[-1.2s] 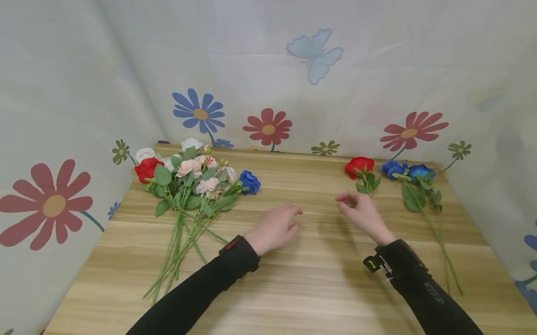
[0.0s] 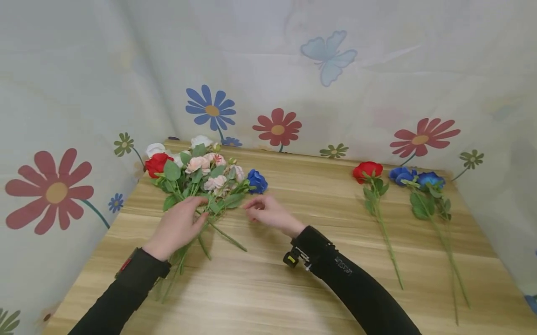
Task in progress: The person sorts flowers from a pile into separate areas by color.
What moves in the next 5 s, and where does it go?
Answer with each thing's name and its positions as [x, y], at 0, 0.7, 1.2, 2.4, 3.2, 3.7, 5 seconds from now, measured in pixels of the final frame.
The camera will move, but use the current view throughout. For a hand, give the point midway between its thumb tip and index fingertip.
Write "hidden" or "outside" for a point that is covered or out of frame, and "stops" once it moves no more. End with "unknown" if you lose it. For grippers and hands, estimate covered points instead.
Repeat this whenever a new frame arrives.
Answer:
red rose: [183, 194] [183, 194] [182, 198] [184, 194] [227, 171] [267, 169] [364, 190]
left hand: [215, 206] [196, 207] [195, 209] [192, 214] [211, 212] [237, 208] [275, 209]
right hand: [251, 209] [230, 227] [225, 230] [228, 227] [259, 217] [294, 212] [384, 226]

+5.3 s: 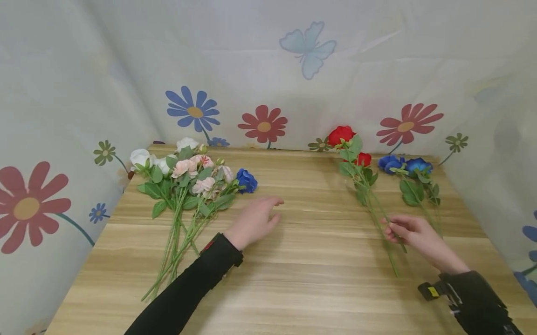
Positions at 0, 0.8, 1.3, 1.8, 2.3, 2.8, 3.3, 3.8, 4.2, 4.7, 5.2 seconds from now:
red rose: [364, 180] [359, 189] [358, 188] [355, 188] [348, 188] stops
red rose: [368, 199] [368, 199] [368, 199] [364, 197] [356, 197] [355, 198] [349, 200] stops
left hand: [286, 207] [298, 214] [299, 215] [299, 215] [299, 215] [298, 216] [297, 217] [287, 211] [276, 208] [241, 211] [189, 218]
right hand: [386, 219] [385, 231] [379, 222] [369, 217] [363, 219] [365, 224] [364, 220] [344, 202] [315, 199] [280, 200] [251, 205]

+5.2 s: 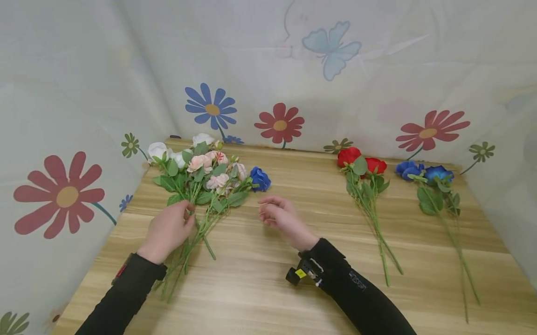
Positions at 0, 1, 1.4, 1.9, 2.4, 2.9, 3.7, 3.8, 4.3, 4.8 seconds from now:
pink flower sprig with bud: [194, 193] [194, 193] [193, 192] [190, 193] [183, 181] [184, 172] [252, 177] [260, 179] [284, 181] [296, 186]
left hand: [202, 213] [187, 240] [189, 236] [189, 239] [185, 226] [192, 217] [254, 225] [263, 227] [289, 227] [300, 233]
right hand: [264, 204] [245, 211] [246, 211] [247, 212] [249, 212] [260, 208] [291, 197] [293, 196] stops

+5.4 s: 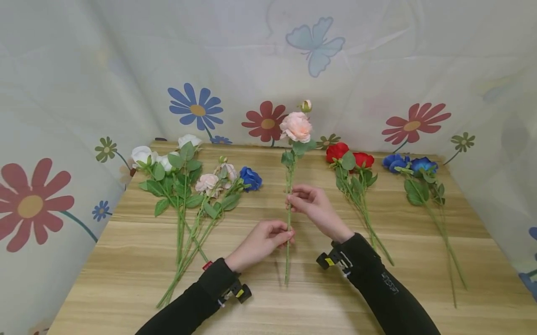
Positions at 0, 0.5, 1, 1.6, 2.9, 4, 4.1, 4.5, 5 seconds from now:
pink flower sprig with bud: [290, 185] [296, 186] [300, 188] [302, 194] [297, 199] stops
left hand: [296, 232] [275, 218] [260, 197] [264, 194] [255, 199] [246, 204] [243, 203] [230, 205] [207, 210]
right hand: [291, 193] [298, 193] [303, 195] [305, 205] [301, 210] [304, 201] [302, 199] [287, 199] [266, 201]

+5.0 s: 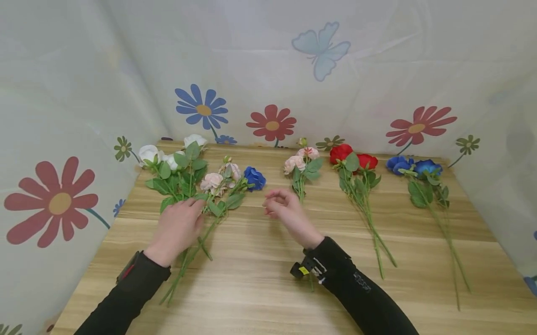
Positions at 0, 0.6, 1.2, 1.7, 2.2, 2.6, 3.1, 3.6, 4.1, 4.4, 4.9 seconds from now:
left hand: [211, 209] [191, 217] [189, 221] [193, 232] [188, 232] [187, 232] [190, 231] [189, 231] [184, 232] [181, 235] [175, 234]
right hand: [269, 200] [254, 200] [242, 207] [243, 211] [244, 212] [245, 211] [238, 217] [228, 220] [221, 219] [212, 219] [204, 217]

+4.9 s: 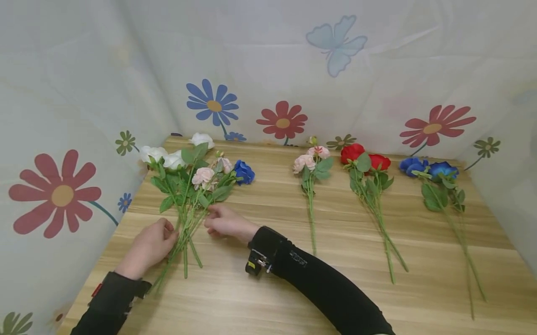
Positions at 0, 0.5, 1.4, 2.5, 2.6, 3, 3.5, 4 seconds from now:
pale pink flower sprig: [196, 204] [196, 204] [194, 203] [183, 194] [182, 192] [189, 182] [215, 175] [252, 179]
left hand: [184, 231] [193, 242] [184, 236] [182, 222] [181, 220] [190, 212] [221, 207] [258, 209]
right hand: [213, 215] [216, 215] [218, 216] [218, 215] [219, 214] [227, 210] [254, 200] [288, 192]

